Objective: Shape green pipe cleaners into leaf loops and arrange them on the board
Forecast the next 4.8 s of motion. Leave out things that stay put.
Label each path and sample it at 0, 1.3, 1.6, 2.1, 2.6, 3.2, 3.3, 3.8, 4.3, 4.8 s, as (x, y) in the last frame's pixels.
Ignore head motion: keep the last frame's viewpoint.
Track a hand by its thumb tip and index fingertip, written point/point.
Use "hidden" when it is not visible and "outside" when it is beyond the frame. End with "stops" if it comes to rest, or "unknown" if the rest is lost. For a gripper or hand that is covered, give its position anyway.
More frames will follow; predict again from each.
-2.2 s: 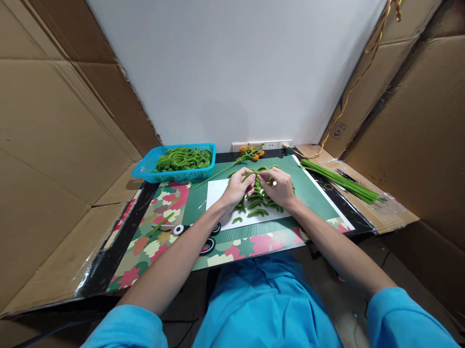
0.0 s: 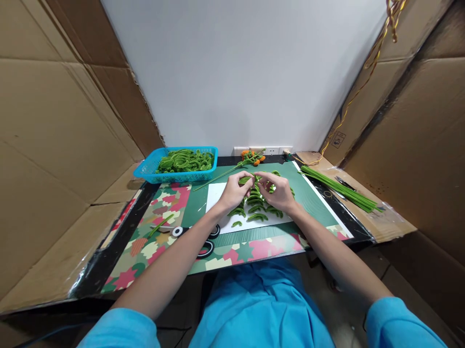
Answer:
green pipe cleaner leaf loop: (247, 179) (248, 182) (249, 183) (251, 180) (253, 182) (252, 182) (251, 182) (254, 185) (259, 182) (257, 182)
left hand: (260, 179)/(256, 181) (262, 183)/(255, 188) (263, 185)/(259, 187) (258, 181)/(254, 183) (261, 183)/(255, 186) (258, 184)/(258, 183) (257, 184)/(257, 183) (258, 184)/(249, 193) (258, 186)/(260, 188) (262, 183)/(255, 190)
right hand: (260, 184)/(253, 175) (261, 183)/(256, 182) (260, 184)/(264, 193) (258, 183)/(253, 178) (260, 186)/(254, 185) (258, 178)/(260, 188) (257, 179)/(259, 189) (259, 187)/(253, 189) (259, 178)/(262, 189) (263, 185)/(257, 188)

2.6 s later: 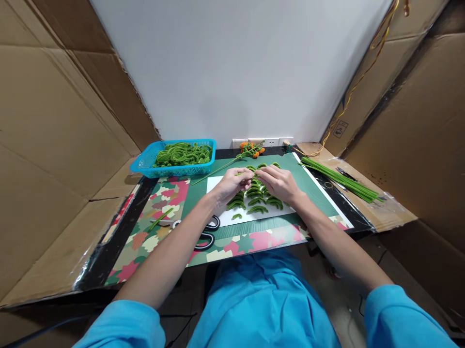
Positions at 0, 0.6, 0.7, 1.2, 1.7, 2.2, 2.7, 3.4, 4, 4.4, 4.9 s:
left hand: (259, 176)/(253, 178) (257, 177)/(257, 175) (255, 176)/(256, 175) (257, 177)/(248, 186) (256, 178)/(258, 180) (260, 175)/(254, 182) (256, 177)/(258, 180) (256, 178)/(255, 180) (257, 177)/(252, 179) (261, 184)/(254, 183) (265, 184)/(254, 191)
right hand: (259, 178)/(252, 177) (256, 170)/(259, 181) (255, 172)/(258, 181) (257, 180)/(252, 182) (257, 170)/(260, 181) (262, 178)/(255, 181) (258, 171)/(260, 181) (255, 176)/(256, 185) (261, 171)/(262, 178) (259, 171)/(264, 179) (257, 172)/(260, 182)

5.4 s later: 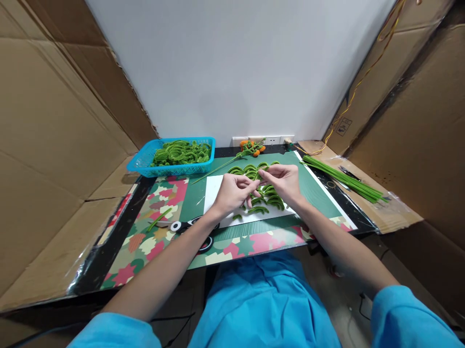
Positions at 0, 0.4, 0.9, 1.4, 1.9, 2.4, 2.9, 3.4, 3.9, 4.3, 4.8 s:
green pipe cleaner leaf loop: (256, 179) (256, 179) (256, 178) (254, 177) (255, 176) (254, 174) (254, 171) (247, 203) (242, 210) (239, 208) (237, 210)
left hand: (266, 182)/(259, 191) (265, 181)/(257, 192) (263, 179)/(257, 190) (262, 179)/(255, 189) (264, 181)/(253, 193) (259, 179)/(250, 191) (256, 172)/(251, 176) (237, 208)/(236, 205) (233, 213)/(232, 210) (229, 214)/(229, 213) (228, 214)/(228, 214)
right hand: (258, 174)/(260, 176) (253, 175)/(254, 173) (255, 175)/(253, 170) (256, 176)/(251, 169) (260, 175)/(252, 172) (262, 176)/(253, 171) (262, 175)/(254, 175) (260, 205)/(254, 203) (252, 215)/(249, 214) (250, 216)/(244, 214) (251, 218)/(244, 217)

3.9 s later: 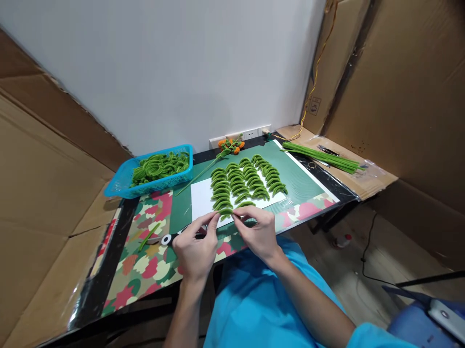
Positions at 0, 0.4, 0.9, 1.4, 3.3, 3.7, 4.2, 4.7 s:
left hand: (218, 217)/(217, 214) (214, 218)/(215, 217) (216, 219)/(216, 218) (219, 223)/(218, 215) (211, 210)/(216, 201) (212, 208)/(217, 207) (210, 209)/(215, 207) (208, 213)/(212, 214)

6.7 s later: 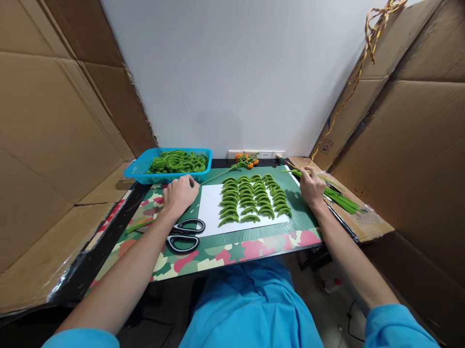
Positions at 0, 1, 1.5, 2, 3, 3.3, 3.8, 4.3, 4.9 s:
long green pipe cleaner: (320, 178) (304, 150) (305, 153) (307, 152) (311, 154) stops
left hand: (195, 183)/(194, 185) (198, 180)/(199, 183) (200, 181)/(201, 184) (245, 212)/(243, 215) (262, 235)/(264, 219) (263, 233)/(263, 217) (264, 232)/(263, 217) (263, 232)/(260, 218) (262, 233)/(264, 223)

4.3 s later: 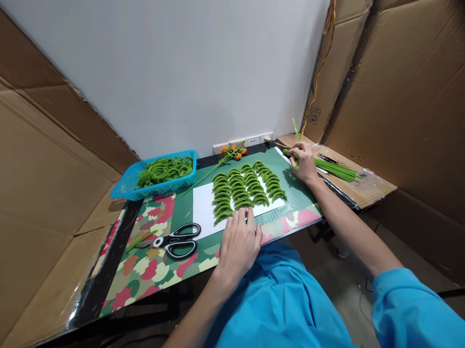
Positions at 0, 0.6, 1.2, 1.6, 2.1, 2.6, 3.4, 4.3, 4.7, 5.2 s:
long green pipe cleaner: (296, 132) (296, 134) (295, 135) (295, 137) (295, 137) (296, 139) (296, 138) (314, 117) (328, 138) (279, 136)
left hand: (258, 223)/(254, 210) (257, 224)/(258, 214) (231, 227)/(236, 221) (232, 222)/(237, 219) (225, 222)/(228, 217) (223, 217)/(225, 214) (224, 213)/(227, 210) (227, 215)/(230, 209) (227, 217)/(231, 212) (223, 217)/(229, 213)
right hand: (291, 155)/(286, 156) (291, 155)/(286, 156) (291, 156)/(286, 157) (291, 156)/(286, 157) (291, 156)/(286, 158) (292, 156)/(286, 157) (291, 156)/(286, 157) (293, 160)/(284, 144) (299, 151)/(300, 133) (284, 157)/(276, 143)

